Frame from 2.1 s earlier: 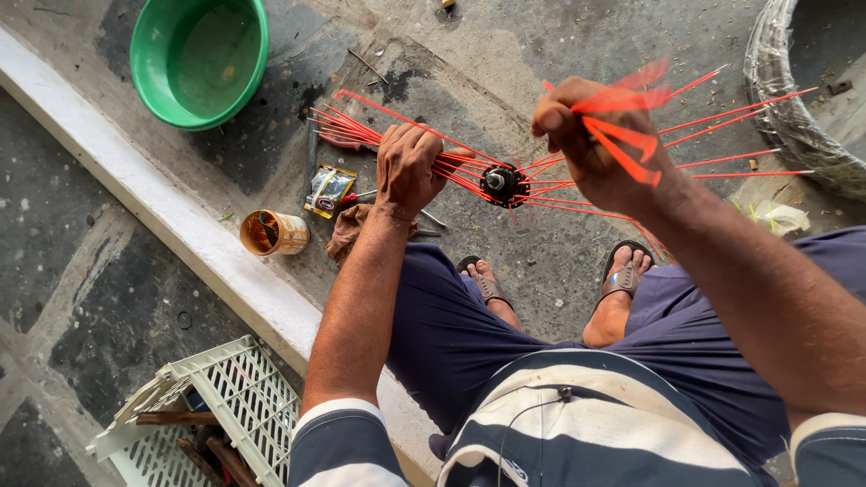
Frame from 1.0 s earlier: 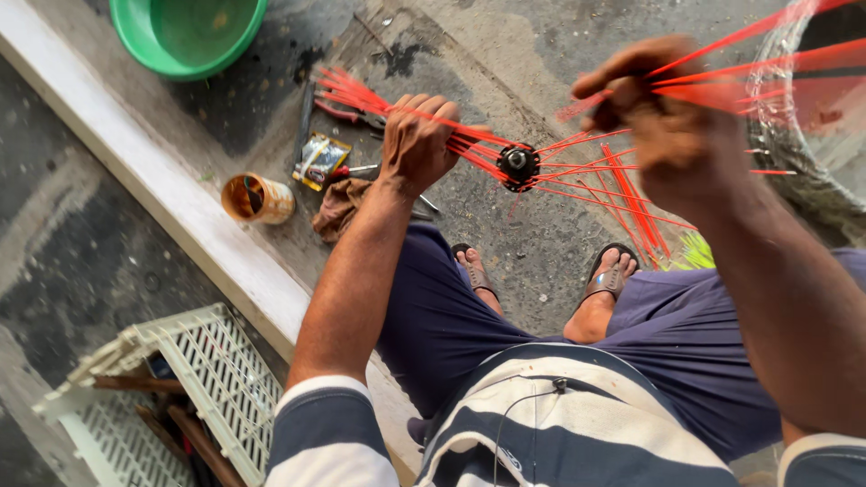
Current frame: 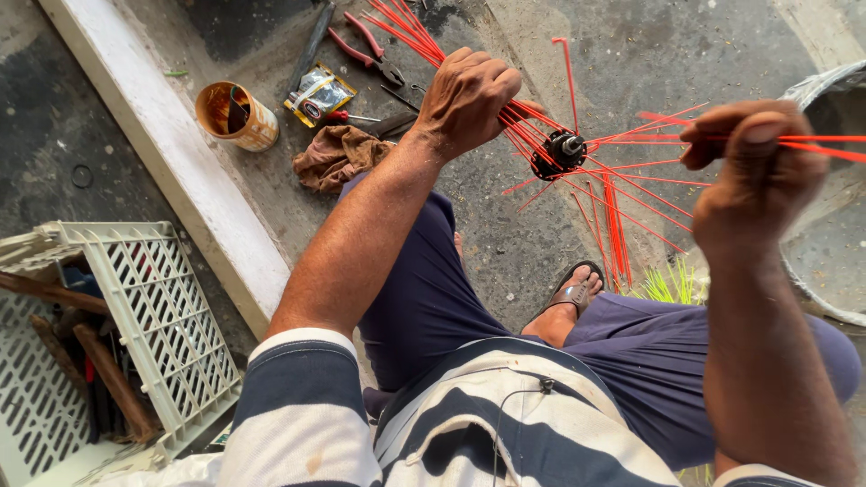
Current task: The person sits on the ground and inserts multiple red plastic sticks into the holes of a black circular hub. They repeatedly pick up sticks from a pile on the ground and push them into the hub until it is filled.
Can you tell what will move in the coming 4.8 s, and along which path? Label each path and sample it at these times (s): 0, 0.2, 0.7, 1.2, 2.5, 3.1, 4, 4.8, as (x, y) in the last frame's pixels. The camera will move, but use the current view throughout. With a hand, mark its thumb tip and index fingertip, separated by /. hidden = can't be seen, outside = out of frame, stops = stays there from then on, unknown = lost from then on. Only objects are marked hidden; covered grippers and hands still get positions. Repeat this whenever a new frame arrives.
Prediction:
bunch of red spokes: (765, 138) (760, 132) (725, 87) (737, 110) hidden hidden hidden hidden
left hand: (540, 106)/(499, 94) (543, 112)/(500, 96) (541, 108)/(503, 93) (537, 107)/(503, 94) (534, 100)/(495, 90) (534, 101)/(494, 92) (534, 99)/(496, 92) (522, 96)/(497, 92)
right hand: (761, 123)/(711, 141) (747, 124)/(698, 140) (675, 91)/(659, 112) (679, 95)/(655, 119) (602, 157)/(605, 145) (577, 163)/(581, 149) (766, 83)/(754, 71) (721, 29)/(721, 22)

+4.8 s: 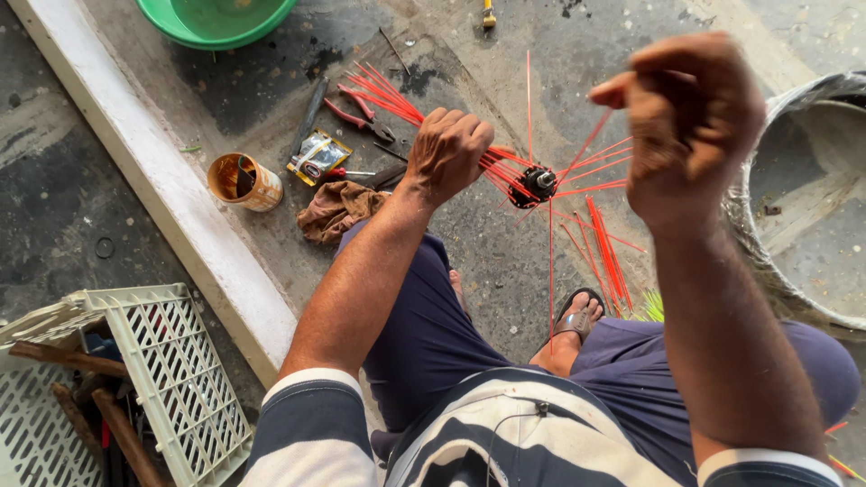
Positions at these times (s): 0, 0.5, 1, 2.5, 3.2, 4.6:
black hub with red spokes: (533, 185) (531, 181) (528, 176) (527, 151) (530, 157) (531, 157)
bunch of red spokes: hidden hidden hidden (706, 152) (698, 133) (684, 137)
left hand: (498, 144)/(475, 143) (500, 143)/(468, 141) (501, 143)/(460, 141) (493, 118)/(464, 124) (500, 120)/(470, 128) (503, 121)/(471, 129)
right hand: (642, 82)/(640, 77) (584, 163)/(577, 155) unknown

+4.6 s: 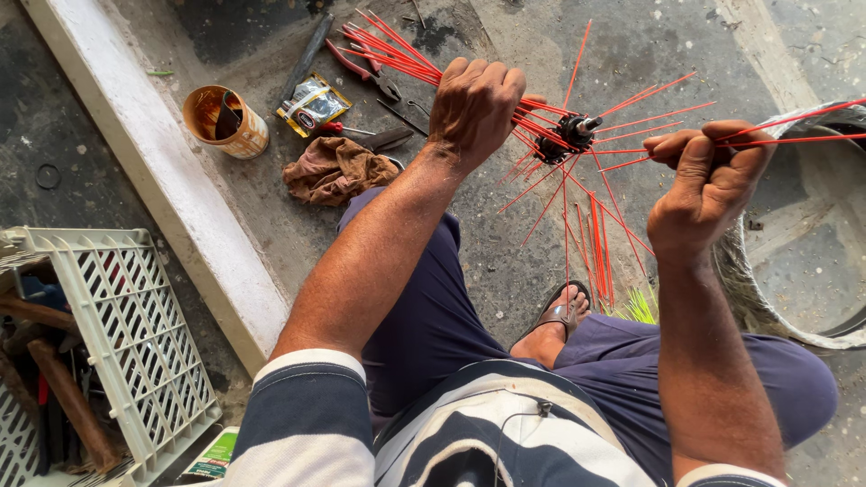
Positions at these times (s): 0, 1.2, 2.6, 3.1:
black hub with red spokes: (564, 138) (565, 138) (674, 206) (655, 208)
bunch of red spokes: (737, 139) (692, 160) hidden hidden
left hand: (541, 94)/(504, 97) (538, 94)/(503, 96) (718, 142)/(696, 134) (726, 139)/(717, 115)
right hand: (704, 138)/(708, 137) (618, 151)/(629, 154) (742, 206)/(740, 166) (713, 241)/(588, 181)

